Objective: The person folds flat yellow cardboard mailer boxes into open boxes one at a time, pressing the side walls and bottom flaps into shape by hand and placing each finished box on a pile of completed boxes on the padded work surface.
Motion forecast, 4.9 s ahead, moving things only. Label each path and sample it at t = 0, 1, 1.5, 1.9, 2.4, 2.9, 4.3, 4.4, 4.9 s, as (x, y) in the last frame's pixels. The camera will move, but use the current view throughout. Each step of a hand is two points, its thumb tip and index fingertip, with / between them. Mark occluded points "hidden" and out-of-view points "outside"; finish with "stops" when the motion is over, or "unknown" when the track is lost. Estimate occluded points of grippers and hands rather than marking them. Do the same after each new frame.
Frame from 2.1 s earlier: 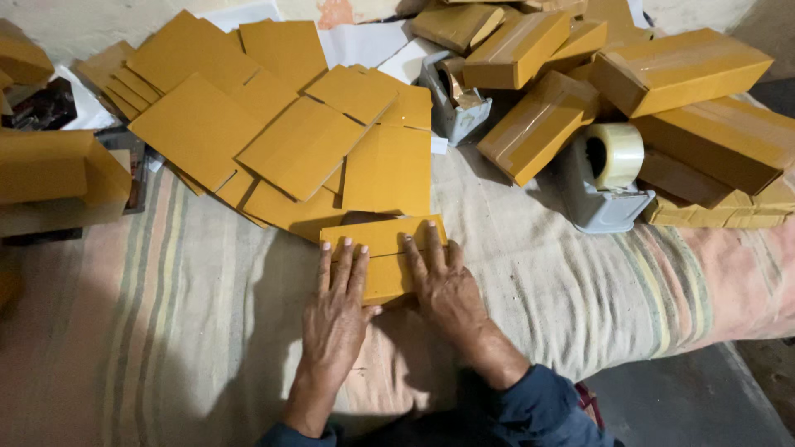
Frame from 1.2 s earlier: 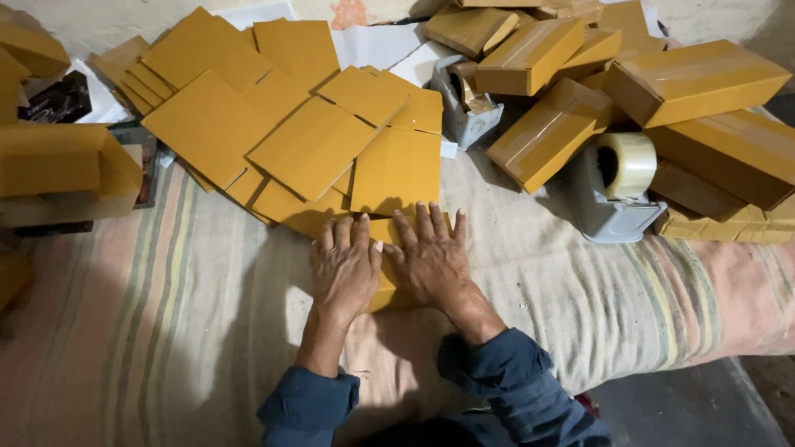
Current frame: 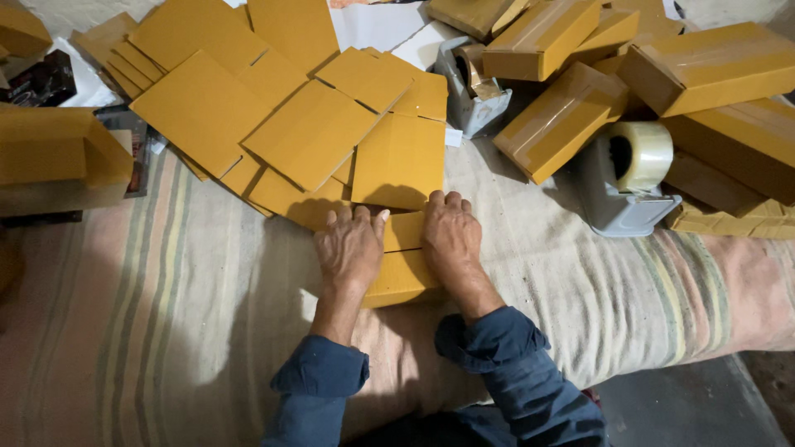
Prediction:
left hand: (384, 217)/(363, 223) (358, 222)/(358, 213) (377, 213)/(361, 221) (375, 214)/(370, 220) (373, 215)/(366, 222) (368, 223)/(363, 221) (379, 227)/(377, 221) (378, 219)/(370, 222) (400, 263)/(390, 213)
right hand: (429, 215)/(434, 204) (400, 218)/(406, 206) (414, 217)/(422, 216) (405, 218)/(410, 213) (408, 215)/(417, 213) (411, 213)/(416, 208) (387, 228)/(393, 213) (396, 219)/(408, 216) (408, 307)/(399, 217)

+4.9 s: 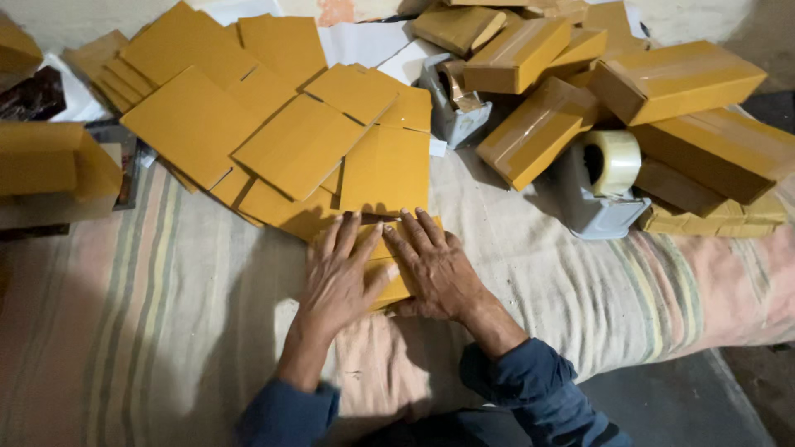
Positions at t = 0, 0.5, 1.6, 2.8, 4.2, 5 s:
yellow cardboard mailer box: (383, 262) (384, 258) (388, 267) (389, 268) (387, 285) (386, 286)
left hand: (389, 270)/(379, 221) (358, 290)/(351, 233) (340, 234)/(342, 219) (363, 248)/(342, 215) (338, 262)/(336, 241) (323, 265)/(327, 248)
right hand: (398, 313)/(388, 225) (431, 281)/(412, 230) (442, 226)/(431, 224) (450, 252)/(446, 241) (449, 276)/(429, 251) (369, 274)/(384, 237)

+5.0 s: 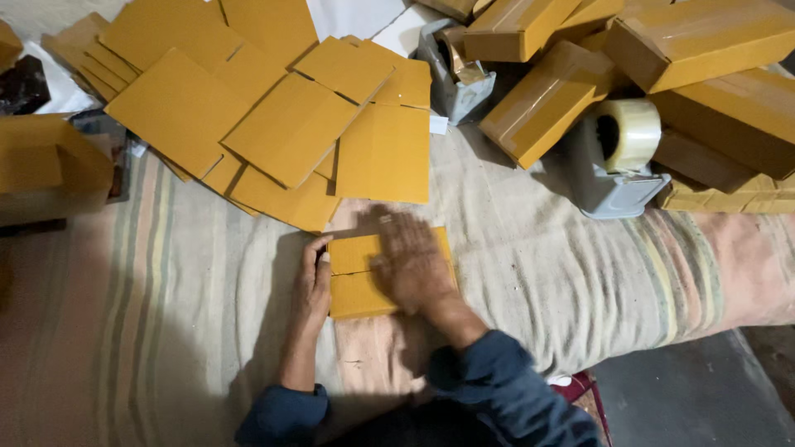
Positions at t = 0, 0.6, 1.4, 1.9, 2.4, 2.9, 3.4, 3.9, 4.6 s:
left hand: (324, 252)/(329, 233) (372, 247)/(365, 241) (365, 234)/(361, 236) (367, 233)/(363, 228) (370, 235)/(365, 231) (386, 302)/(374, 240) (375, 323)/(361, 247) (386, 319)/(377, 248) (402, 307)/(381, 246)
right hand: (371, 259)/(386, 220) (405, 251)/(413, 234) (425, 249)/(429, 231) (411, 237)/(414, 229) (403, 237)/(410, 234) (392, 315)/(388, 242) (409, 317)/(404, 234) (417, 315)/(405, 240) (400, 311)/(402, 239)

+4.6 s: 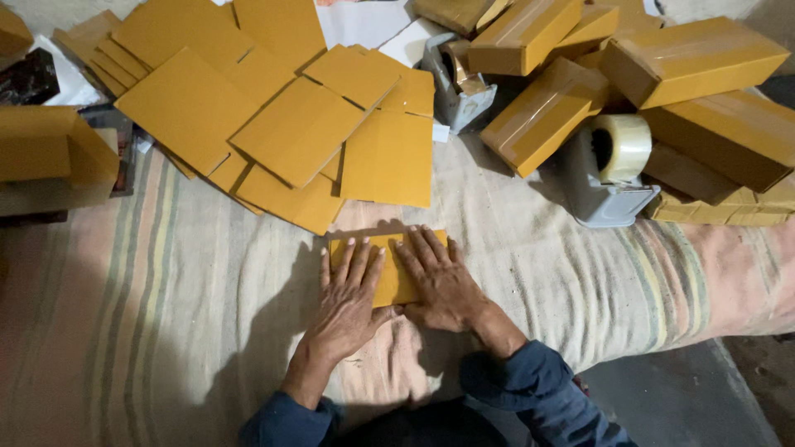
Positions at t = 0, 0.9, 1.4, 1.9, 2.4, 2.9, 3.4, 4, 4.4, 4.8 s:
left hand: (399, 311)/(379, 249) (382, 254)/(360, 224) (383, 246)/(373, 234) (377, 235)/(363, 233) (382, 277)/(373, 243) (373, 323)/(364, 269) (382, 295)/(358, 266) (385, 247)/(361, 236) (374, 254)/(360, 232) (374, 251)/(364, 240)
right hand: (397, 314)/(400, 243) (388, 261)/(405, 224) (396, 251)/(406, 229) (394, 240)/(405, 236) (393, 285)/(410, 235) (425, 303)/(410, 250) (380, 265)/(398, 226) (405, 244)/(420, 218) (416, 256)/(424, 226) (412, 251)/(422, 234)

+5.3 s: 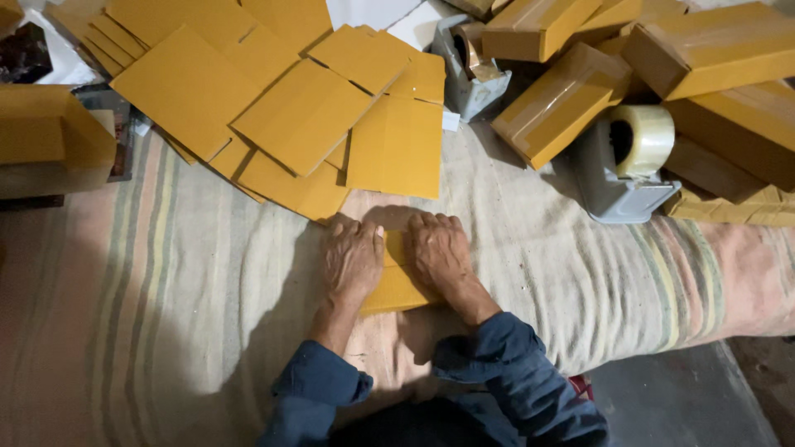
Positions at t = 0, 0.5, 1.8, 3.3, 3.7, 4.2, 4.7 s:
left hand: (379, 233)/(374, 229) (379, 230)/(372, 217) (383, 269)/(364, 234) (366, 241)/(346, 226) (372, 242)/(353, 230) (359, 241)/(344, 228) (369, 266)/(329, 242)
right hand: (408, 236)/(413, 226) (401, 234)/(408, 222) (404, 259)/(416, 224) (420, 240)/(434, 207) (419, 241)/(435, 208) (422, 239)/(443, 205) (431, 257)/(466, 212)

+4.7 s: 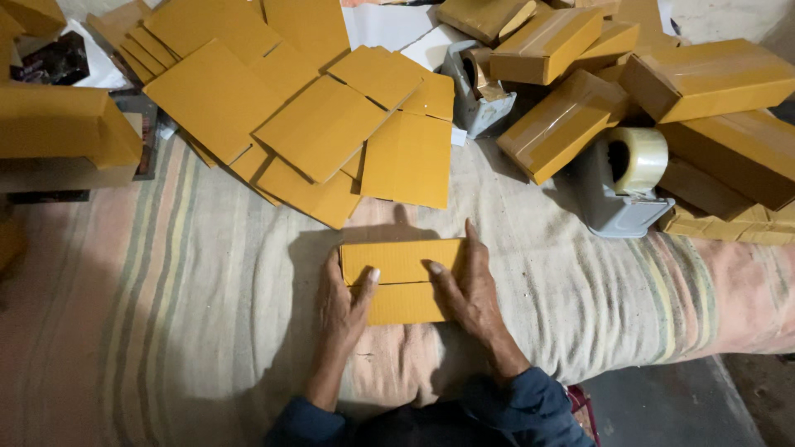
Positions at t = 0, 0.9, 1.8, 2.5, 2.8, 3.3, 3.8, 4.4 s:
yellow cardboard mailer box: (410, 142) (410, 142) (407, 141) (397, 239) (354, 292) (396, 253) (402, 261) (410, 246)
left hand: (374, 272)/(336, 249) (357, 281)/(345, 256) (370, 188)/(381, 207) (324, 285)/(333, 255) (267, 313)/(273, 297) (286, 269)/(291, 256) (320, 285)/(330, 265) (342, 286)/(321, 226)
right hand: (435, 266)/(470, 224) (482, 252)/(465, 238) (446, 274)/(435, 270) (494, 276)/(498, 253) (443, 263)/(455, 244) (502, 248)/(489, 243) (487, 248)/(460, 207) (477, 288)/(480, 228)

